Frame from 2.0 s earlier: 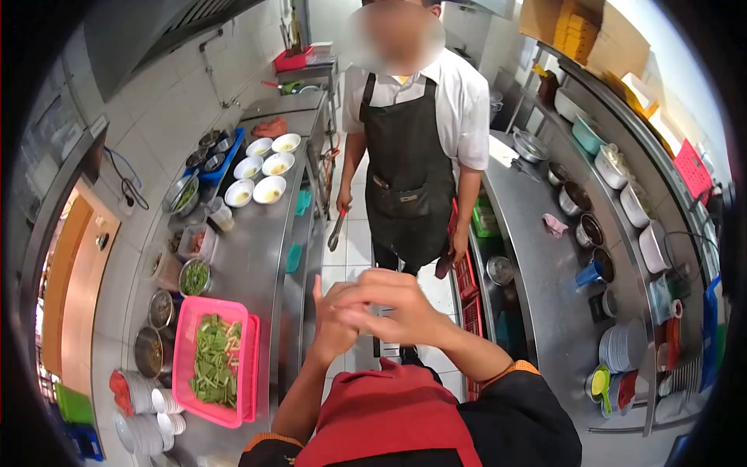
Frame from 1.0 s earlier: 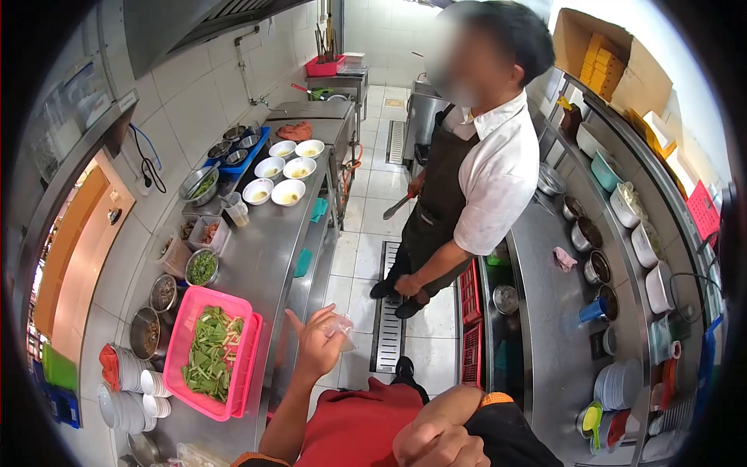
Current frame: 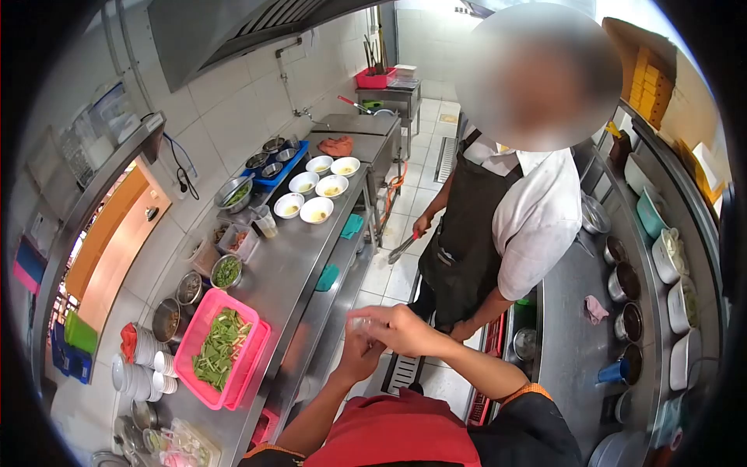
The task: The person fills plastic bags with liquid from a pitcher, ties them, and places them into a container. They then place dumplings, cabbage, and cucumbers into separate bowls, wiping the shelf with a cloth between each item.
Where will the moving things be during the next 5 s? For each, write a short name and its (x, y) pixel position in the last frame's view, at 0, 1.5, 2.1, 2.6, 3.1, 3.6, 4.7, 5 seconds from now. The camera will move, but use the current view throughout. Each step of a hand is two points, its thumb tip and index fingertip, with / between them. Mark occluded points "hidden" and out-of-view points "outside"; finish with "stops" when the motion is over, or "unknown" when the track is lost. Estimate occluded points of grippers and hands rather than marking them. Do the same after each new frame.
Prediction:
small clear plastic bag of liquid: (361, 328) (344, 381) (256, 396) (248, 341) (278, 261) (280, 277) (285, 269) (279, 267)
left hand: (385, 342)/(391, 336) (326, 360)/(341, 360) (256, 364)/(263, 368) (240, 336)/(241, 332) (276, 266)/(280, 266) (277, 276)/(278, 278) (272, 257)/(271, 256) (278, 254)/(280, 252)
right hand: (367, 331)/(354, 315) (344, 361)/(345, 363) (255, 380)/(252, 374) (240, 325)/(240, 330) (277, 261)/(278, 262) (284, 275)/(285, 278) (289, 258)/(292, 256) (279, 255)/(279, 253)

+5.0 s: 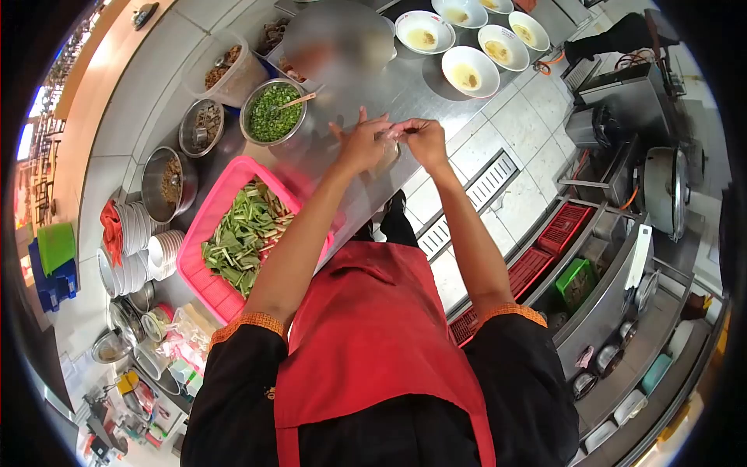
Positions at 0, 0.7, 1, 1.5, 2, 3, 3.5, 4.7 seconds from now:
small clear plastic bag of liquid: (384, 155) (443, 186) (427, 263) (413, 339) (343, 347) (218, 346) (240, 339) (224, 333)
left hand: (393, 135)/(394, 127) (459, 167)/(461, 164) (435, 277)/(443, 263) (412, 320)/(413, 318) (379, 371)/(385, 362) (221, 350)/(224, 344) (244, 336)/(248, 336) (220, 338)/(223, 334)
right hand: (393, 133)/(393, 127) (462, 181)/(439, 218) (444, 245)/(441, 257) (427, 337)/(424, 339) (389, 338)/(390, 343) (223, 354)/(223, 350) (241, 345)/(243, 341) (221, 341)/(221, 336)

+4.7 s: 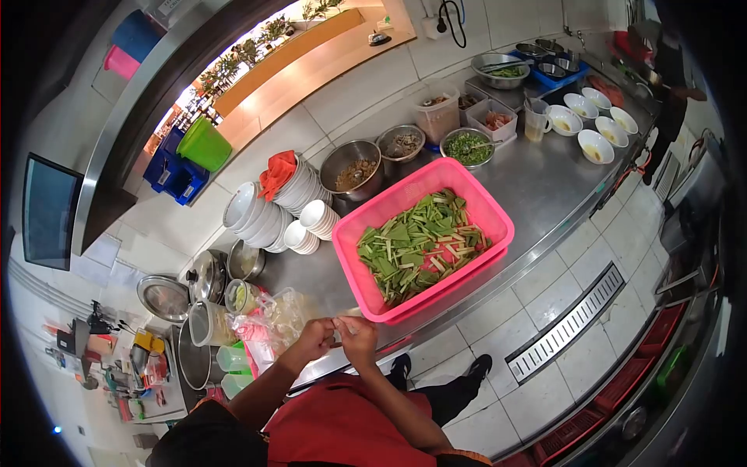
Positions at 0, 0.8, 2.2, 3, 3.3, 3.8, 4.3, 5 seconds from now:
small clear plastic bag of liquid: (344, 319) (312, 357) (445, 386) (299, 423) (261, 405) (278, 324) hidden hidden
left hand: (333, 325)/(338, 322) (326, 351)/(342, 333) (432, 389)/(436, 374) (310, 429)/(313, 426) (273, 399)/(273, 404) (281, 326)/(280, 326) (298, 334)/(299, 322) unknown
right hand: (338, 320)/(341, 317) (344, 335)/(346, 327) (413, 378)/(406, 359) (279, 416)/(300, 428) (247, 400)/(260, 409) (481, 442)/(487, 442) outside (575, 414)/(574, 413)

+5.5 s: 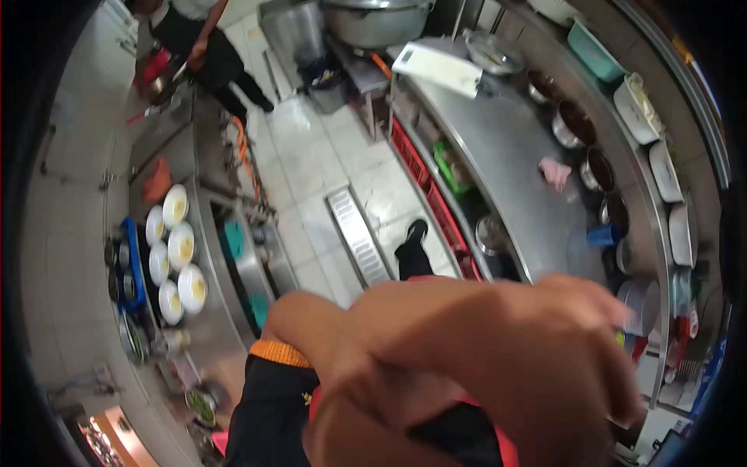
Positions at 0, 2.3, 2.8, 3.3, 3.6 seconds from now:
black-handled scissors: (493, 91) hidden outside outside outside

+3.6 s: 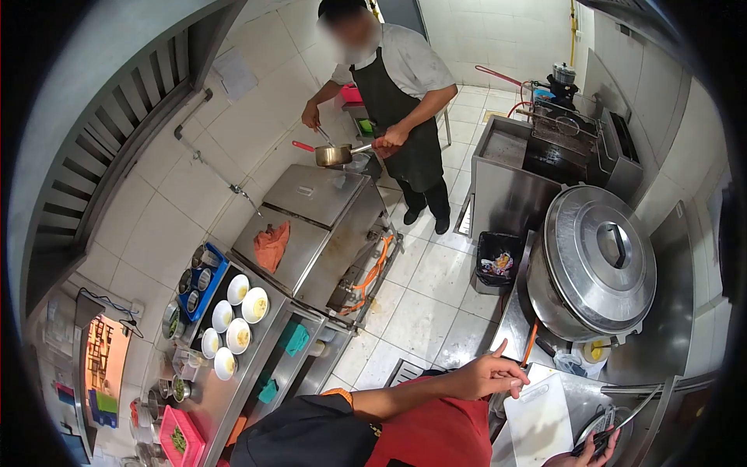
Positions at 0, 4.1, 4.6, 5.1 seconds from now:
black-handled scissors: (609, 434) hidden hidden (347, 433)

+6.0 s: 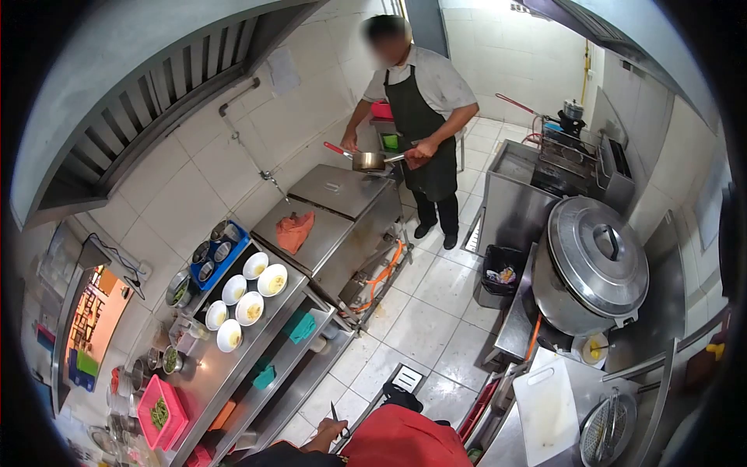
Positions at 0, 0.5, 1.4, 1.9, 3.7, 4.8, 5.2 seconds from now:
black-handled scissors: (337, 421) (342, 427) (338, 399) (362, 351) outside (573, 456) hidden
pink cloth: hidden hidden hidden outside outside (605, 367) (598, 431)
left hand: (346, 424)/(339, 430) (351, 430)/(347, 432) (337, 392)/(331, 391) (358, 353)/(352, 350) outside (626, 336)/(626, 355) (628, 368)/(625, 376)

